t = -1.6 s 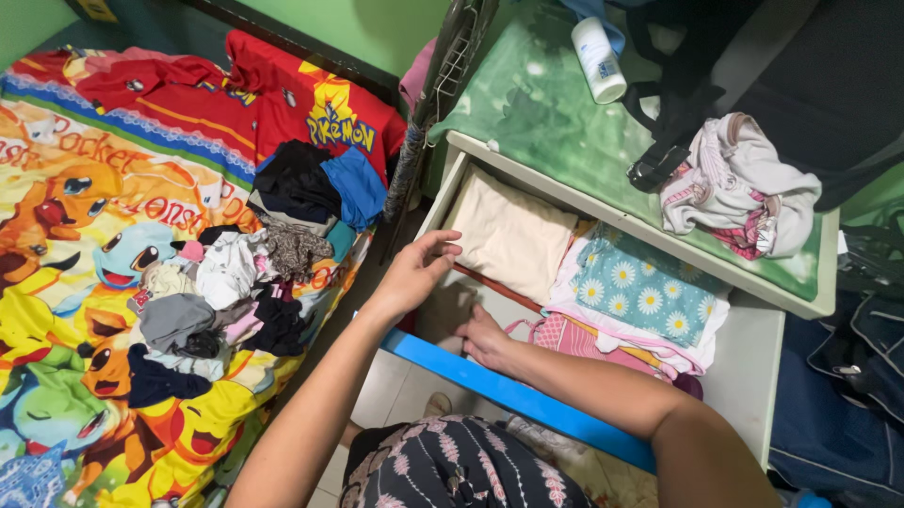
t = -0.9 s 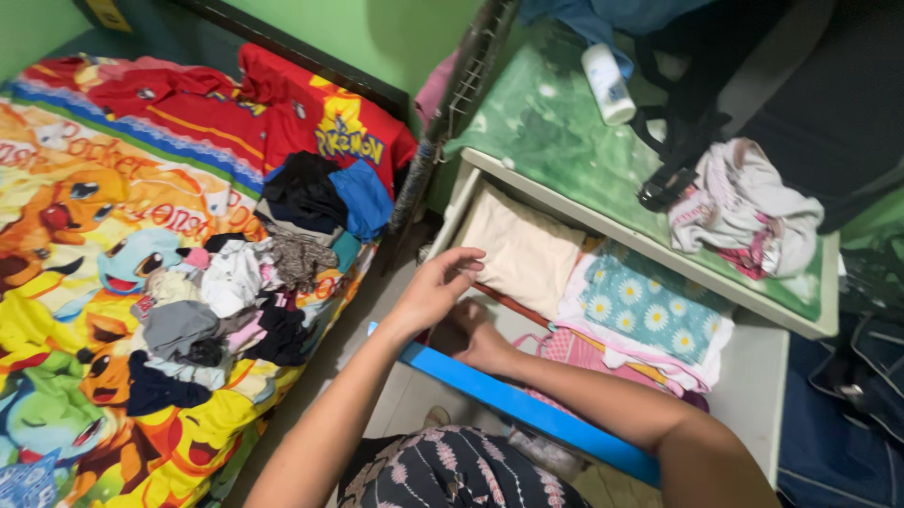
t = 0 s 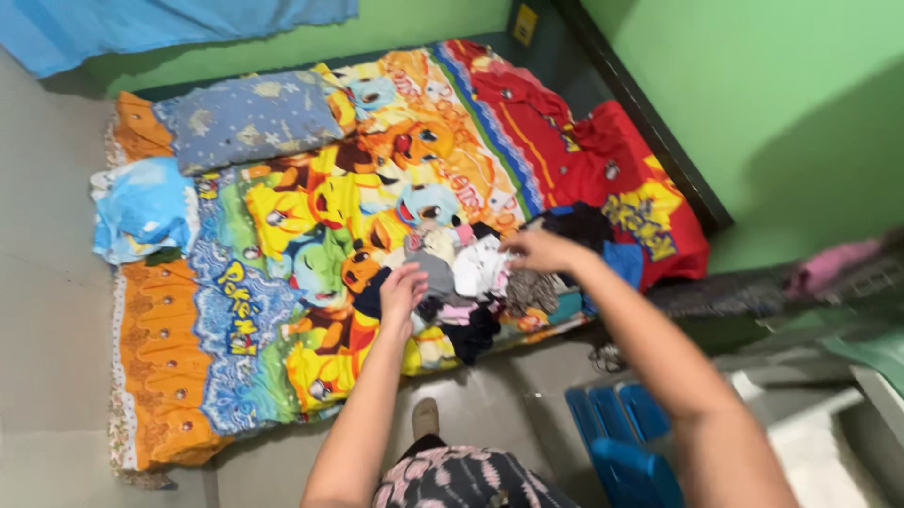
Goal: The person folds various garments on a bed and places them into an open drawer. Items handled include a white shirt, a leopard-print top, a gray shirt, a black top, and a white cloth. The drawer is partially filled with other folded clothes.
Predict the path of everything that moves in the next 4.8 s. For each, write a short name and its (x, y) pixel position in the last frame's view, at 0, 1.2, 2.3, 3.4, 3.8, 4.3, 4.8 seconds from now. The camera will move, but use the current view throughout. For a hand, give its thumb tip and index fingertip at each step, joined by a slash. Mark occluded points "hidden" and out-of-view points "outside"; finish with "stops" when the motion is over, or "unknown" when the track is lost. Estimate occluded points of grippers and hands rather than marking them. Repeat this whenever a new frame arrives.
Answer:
gray garment: (429, 274) (440, 265) (464, 259) (463, 262) (480, 306) (462, 273) (459, 266)
left hand: (414, 277)/(417, 267) (421, 272)/(416, 251) (459, 248)/(460, 242) (493, 266)/(493, 248) (476, 274)/(457, 267) (434, 260)/(415, 260) (403, 277)/(399, 261)
right hand: (507, 268)/(500, 251) (442, 249)/(437, 245) (489, 249)/(490, 240) (529, 263)/(534, 252) (495, 262)/(495, 253) (524, 267)/(525, 262) (555, 280)/(557, 260)

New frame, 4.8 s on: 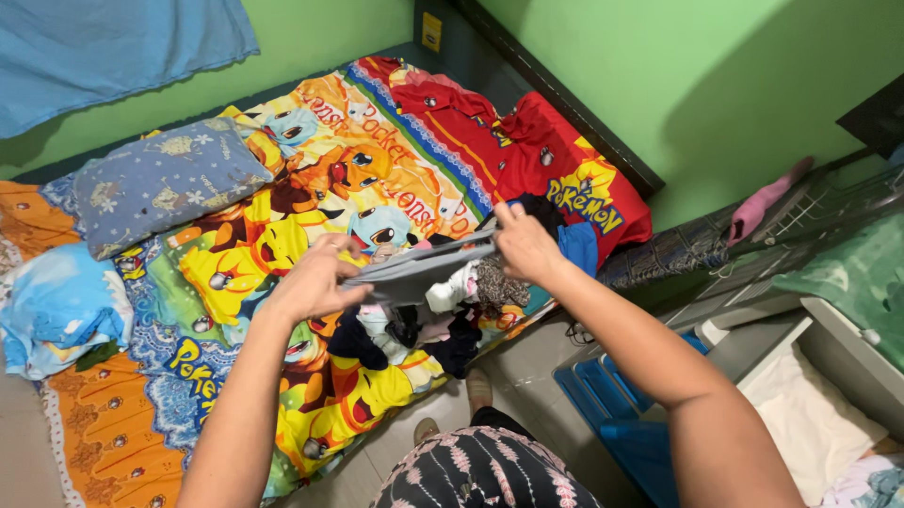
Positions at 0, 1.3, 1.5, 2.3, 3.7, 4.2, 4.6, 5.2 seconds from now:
gray garment: (417, 271) (512, 269) (546, 304) (729, 340) (630, 383) (699, 445) stops
white Mickey-print garment: (452, 289) (452, 289) (452, 289) (452, 289) (452, 289) (452, 289) (452, 289) (458, 257)
left hand: (365, 293)/(357, 279) (474, 259)/(468, 265) (551, 246)/(556, 265) (730, 345)/(731, 315) (588, 287)/(596, 274) (532, 289)/(540, 279) (428, 298)/(434, 289) (382, 289)/(386, 281)
right hand: (510, 263)/(508, 245) (560, 245)/(567, 250) (541, 287)/(551, 263) (752, 334)/(713, 326) (616, 416)/(608, 399) (622, 295)/(612, 302) (491, 288)/(490, 282) (448, 278)/(443, 260)

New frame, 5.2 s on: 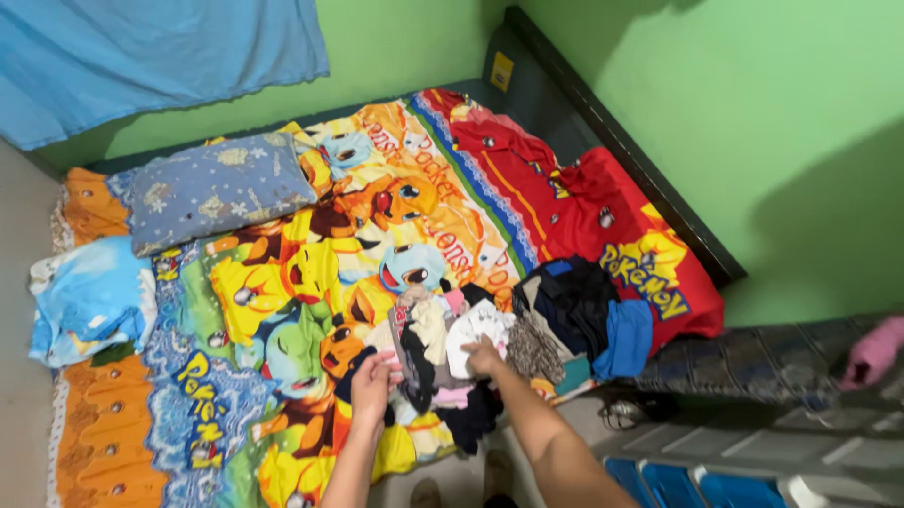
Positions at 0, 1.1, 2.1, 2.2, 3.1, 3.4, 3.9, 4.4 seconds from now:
white Mickey-print garment: (479, 334) (481, 372) (641, 416) (643, 421) outside outside outside outside
left hand: (387, 366)/(394, 356) (467, 326)/(459, 303) (522, 352)/(529, 352) (505, 337)/(503, 351) (606, 460)/(603, 463) outside outside outside
right hand: (464, 359)/(462, 334) (490, 315)/(490, 303) (758, 379)/(739, 371) (802, 389)/(786, 382) outside outside outside outside

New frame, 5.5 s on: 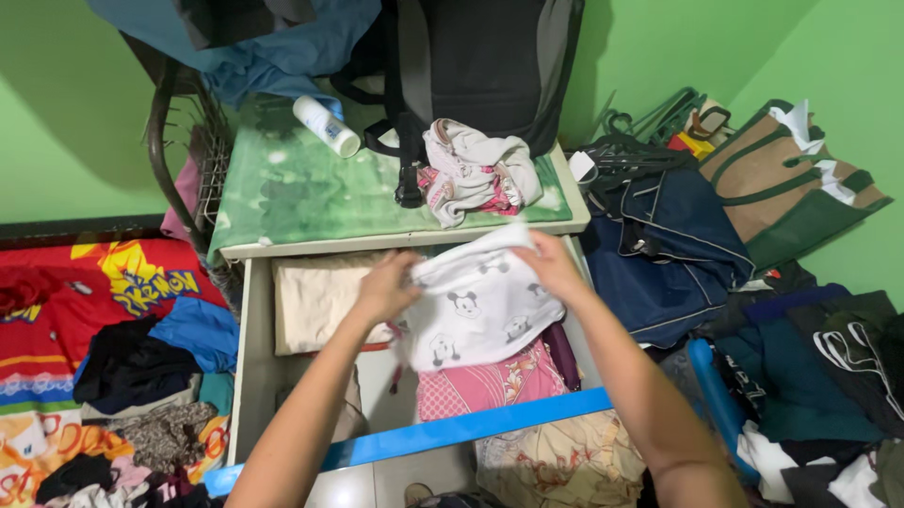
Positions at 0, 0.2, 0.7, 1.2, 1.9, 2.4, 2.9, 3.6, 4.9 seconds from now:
white Mickey-print garment: (477, 303) (467, 312) (466, 266) (490, 300) (475, 268) (471, 273) (512, 279) (562, 258) (523, 272)
teal daisy-print cloth: (505, 252) (505, 252) (505, 252) (505, 252) hidden hidden (437, 277) (471, 280) (441, 287)
left hand: (420, 291)/(418, 259) (471, 272)/(460, 245) (412, 199)/(423, 186) (453, 313)/(459, 306) (440, 267)/(423, 247) (448, 265)/(423, 247) (436, 275)/(408, 267) (446, 257)/(429, 237) (421, 280)/(424, 268)
right hand: (511, 253)/(505, 243) (468, 262)/(465, 246) (511, 228)/(509, 214) (539, 296)/(522, 285) (513, 258)/(519, 237) (485, 290)/(487, 246) (528, 273)/(512, 253) (575, 233)/(572, 226) (466, 263)/(482, 246)

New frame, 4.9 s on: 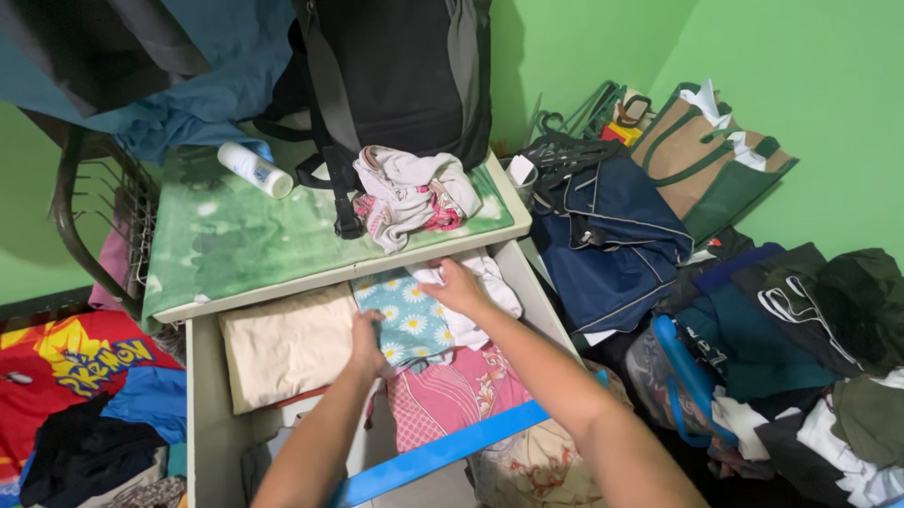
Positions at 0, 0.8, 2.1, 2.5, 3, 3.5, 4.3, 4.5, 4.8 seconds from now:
left hand: (384, 312)/(386, 299) (389, 299)/(403, 299) (451, 255)/(449, 253) (445, 281)/(441, 266) (441, 317)/(430, 274) (404, 357)/(388, 305) outside outside outside
right hand: (427, 288)/(441, 268) (421, 297)/(427, 282) (452, 296)/(461, 261) (447, 292)/(451, 262) (443, 319)/(441, 271) (407, 317)/(408, 311) outside outside outside

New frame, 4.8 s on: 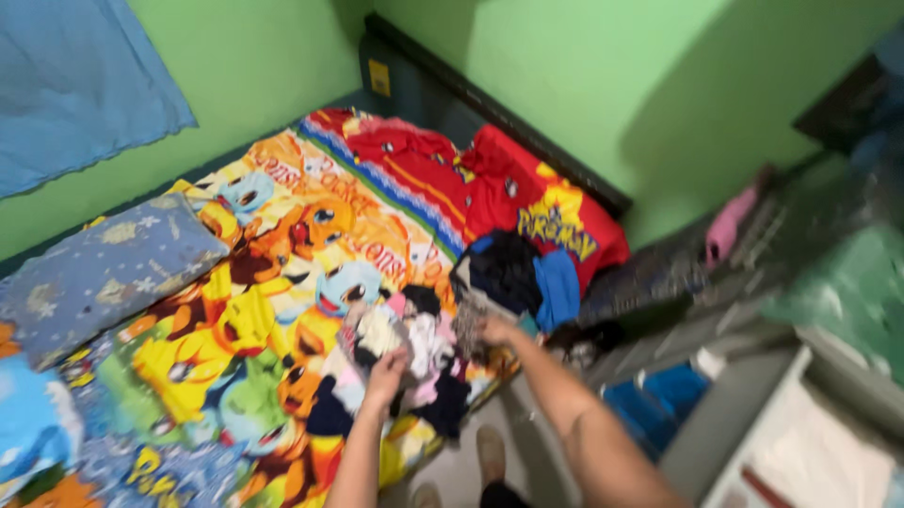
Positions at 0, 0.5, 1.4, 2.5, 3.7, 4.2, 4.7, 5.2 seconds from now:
leopard-print top: (473, 325) (477, 335) (422, 319) (395, 333) (426, 323) (378, 365) (411, 344) (404, 365)
left hand: (405, 356)/(408, 348) (429, 345)/(431, 336) (368, 305)/(376, 299) (281, 349)/(281, 351) (415, 290)/(446, 292) (293, 356)/(312, 355) (303, 358)/(353, 353) (354, 313)/(389, 307)
right hand: (457, 334)/(458, 324) (476, 335)/(484, 316) (439, 286)/(440, 279) (485, 265)/(485, 260) (412, 322)/(403, 309) (438, 303)/(441, 311) (485, 267)/(478, 263) (445, 303)/(454, 321)

